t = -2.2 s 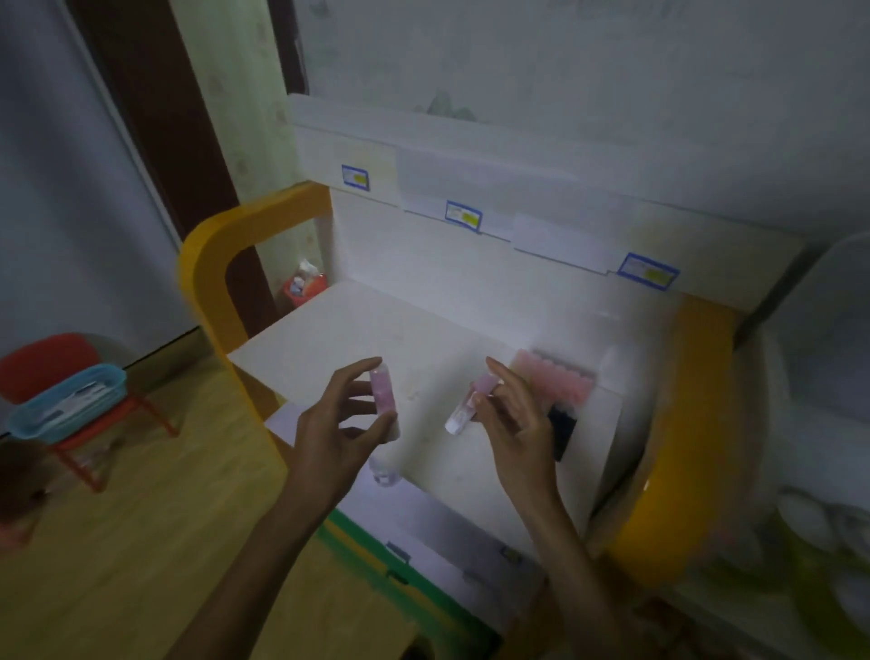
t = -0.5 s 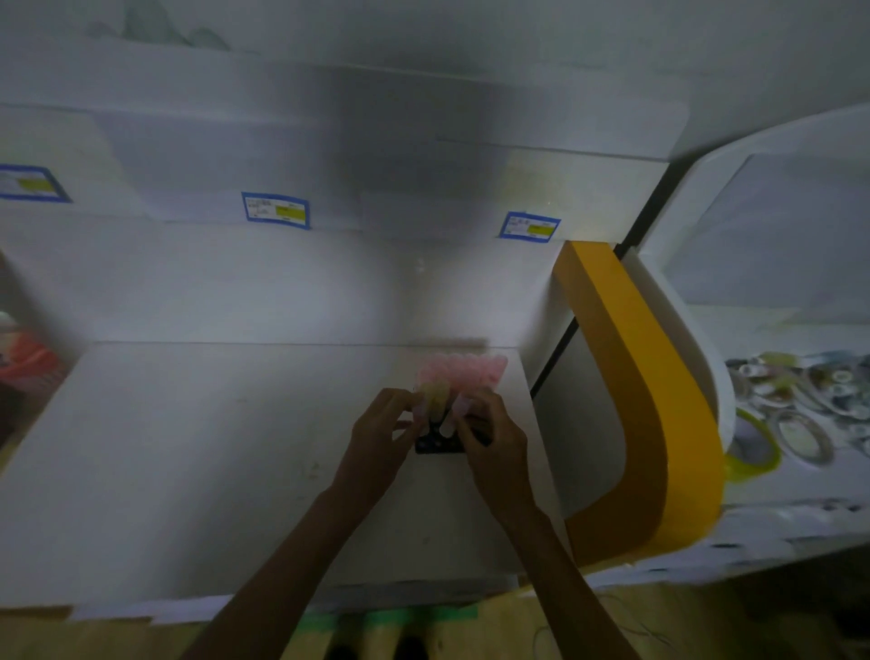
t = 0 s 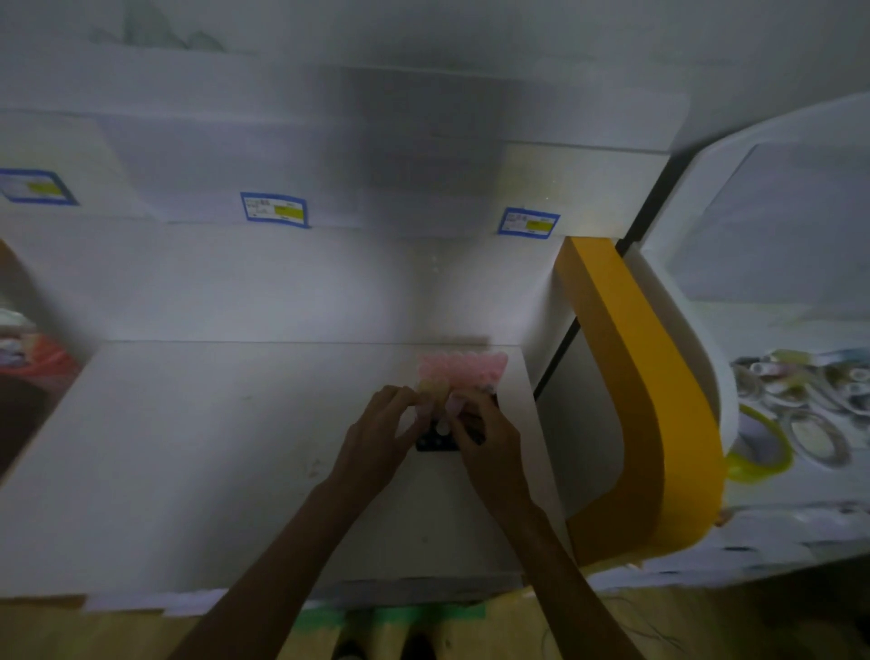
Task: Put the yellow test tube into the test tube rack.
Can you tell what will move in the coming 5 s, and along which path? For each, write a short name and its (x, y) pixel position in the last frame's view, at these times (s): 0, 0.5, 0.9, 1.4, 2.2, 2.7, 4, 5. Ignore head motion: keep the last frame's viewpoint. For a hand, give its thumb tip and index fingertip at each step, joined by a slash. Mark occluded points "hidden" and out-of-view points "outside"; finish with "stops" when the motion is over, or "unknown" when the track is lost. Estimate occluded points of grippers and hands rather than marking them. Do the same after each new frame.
left hand: (426, 416)/(423, 409) (407, 435)/(399, 382) (398, 435)/(379, 378) (379, 453)/(373, 390) outside outside outside (825, 392)/(793, 370)
right hand: (449, 416)/(455, 397) (444, 415)/(443, 396) (442, 417)/(442, 415) (439, 431)/(444, 407) outside outside outside outside

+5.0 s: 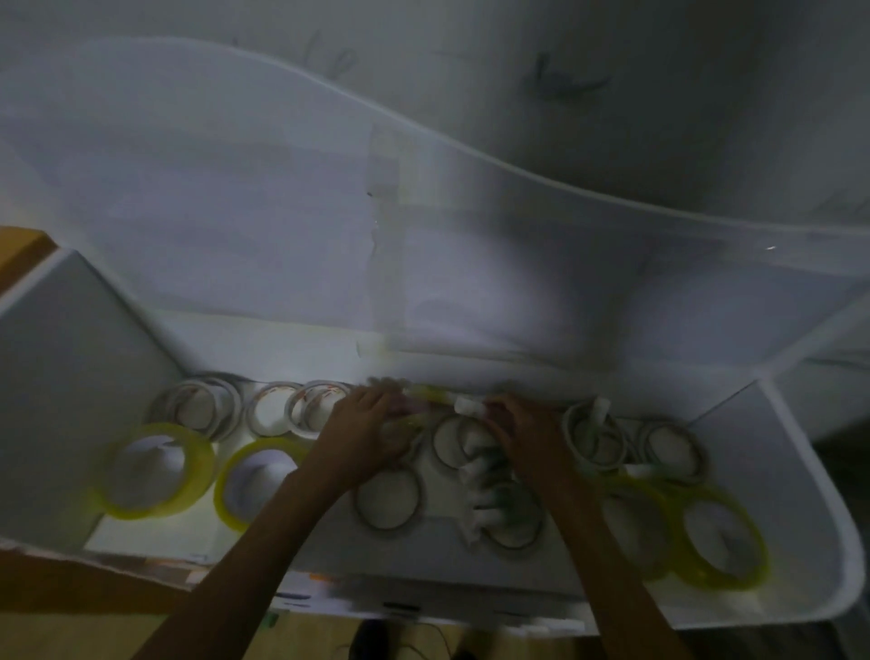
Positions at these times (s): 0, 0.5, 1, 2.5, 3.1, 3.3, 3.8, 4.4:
pale purple test tube: hidden hidden (385, 399) outside outside outside outside outside
pale purple test tube: (478, 410) (475, 411) (472, 412) outside outside outside outside outside

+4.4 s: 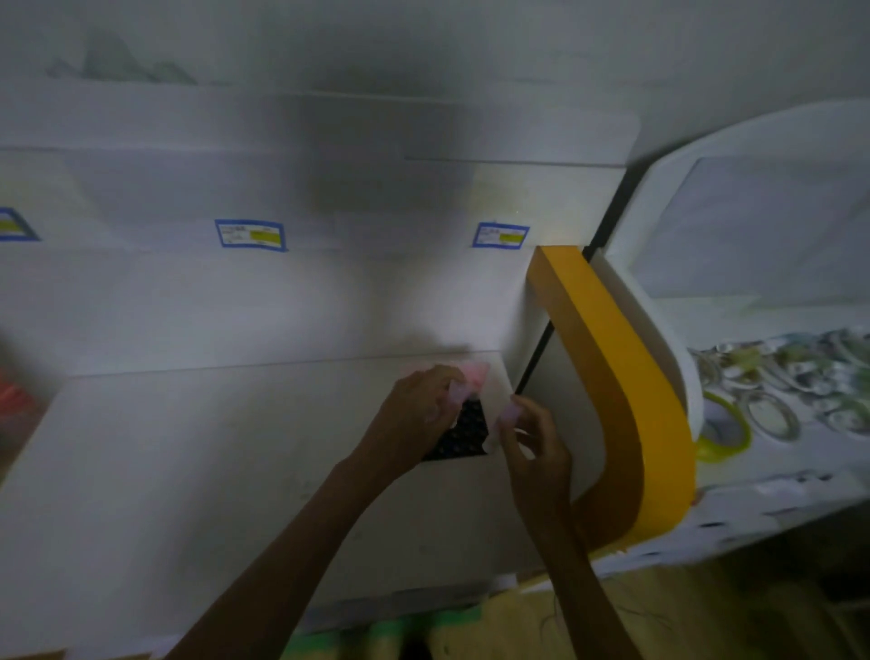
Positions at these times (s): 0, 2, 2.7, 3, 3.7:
pale purple test tube: (457, 400) (441, 426) (441, 426) (441, 426) hidden
pale purple test tube: (502, 426) (478, 424) (455, 423) (454, 426) hidden
right hand: (503, 425)/(511, 400) (481, 426)/(480, 400) (456, 426)/(454, 419) (460, 435)/(459, 420) (592, 596)/(625, 517)

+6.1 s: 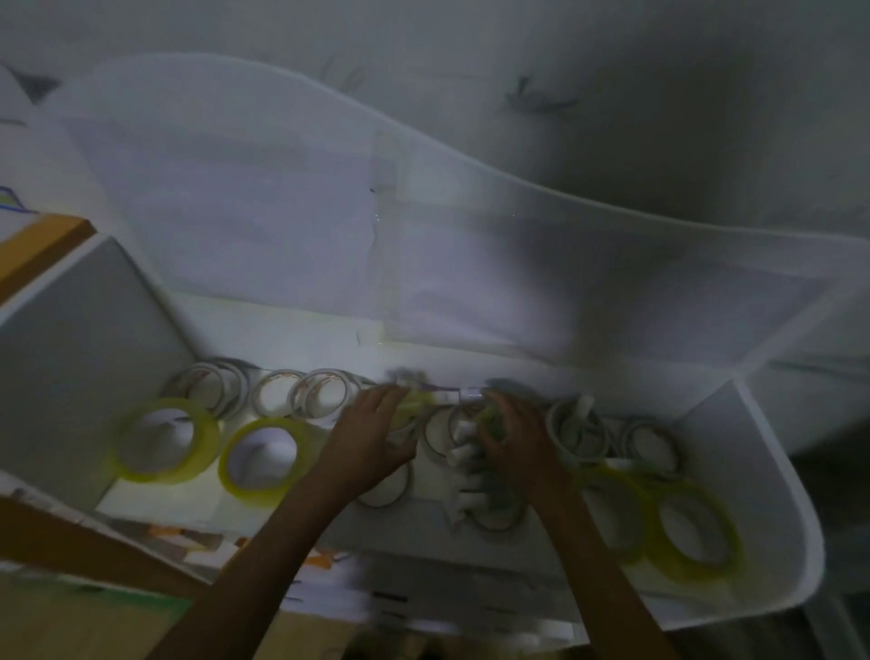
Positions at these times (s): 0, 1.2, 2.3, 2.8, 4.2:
yellow test tube: (405, 427) (426, 397) (408, 403) (282, 422) outside
green test tube: hidden hidden (487, 414) (400, 427) outside
left hand: (416, 441)/(406, 397) (387, 447)/(410, 410) (403, 421)/(403, 385) (284, 452)/(266, 400) outside
right hand: (481, 425)/(487, 388) (514, 404)/(512, 394) (499, 417)/(496, 400) (410, 405)/(408, 385) outside

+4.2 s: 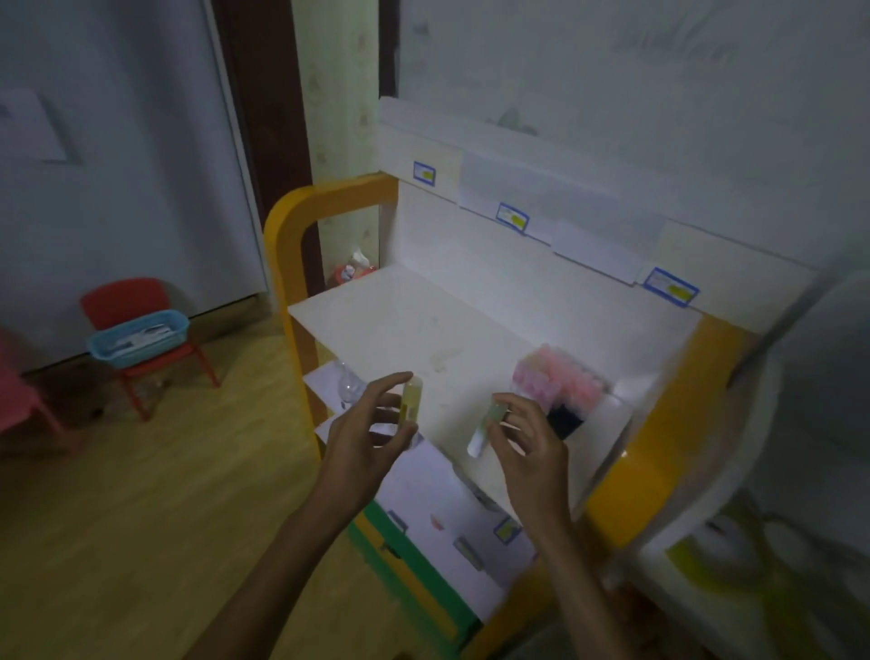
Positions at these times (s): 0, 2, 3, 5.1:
yellow test tube: (411, 406) (480, 315) (535, 328) hidden
green test tube: (487, 426) (512, 383) stops
left hand: (415, 417)/(413, 372) (476, 331)/(488, 297) (534, 337)/(542, 321) (541, 370)/(543, 377)
right hand: (489, 424)/(494, 398) (503, 392)/(519, 379) (543, 393)/(557, 375) (570, 395)/(583, 390)

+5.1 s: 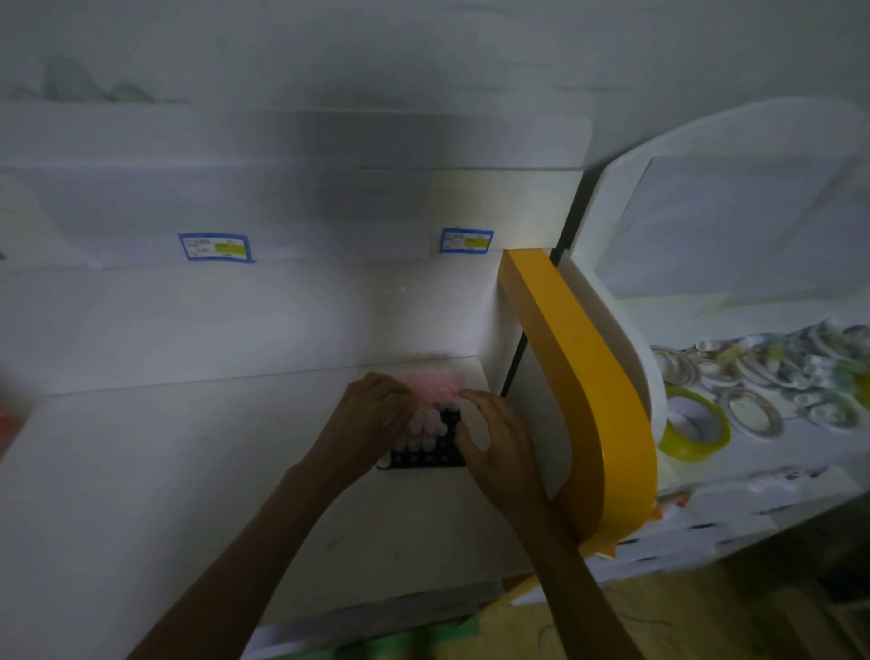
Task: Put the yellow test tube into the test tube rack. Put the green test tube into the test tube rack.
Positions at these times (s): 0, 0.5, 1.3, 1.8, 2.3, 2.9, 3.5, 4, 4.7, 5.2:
right hand: (462, 419)/(462, 399) (462, 422)/(460, 397) (468, 419)/(467, 400) (475, 427)/(470, 425) (470, 419)/(466, 404) (464, 420)/(461, 403) (457, 426)/(460, 404) (456, 475)/(473, 424) outside outside

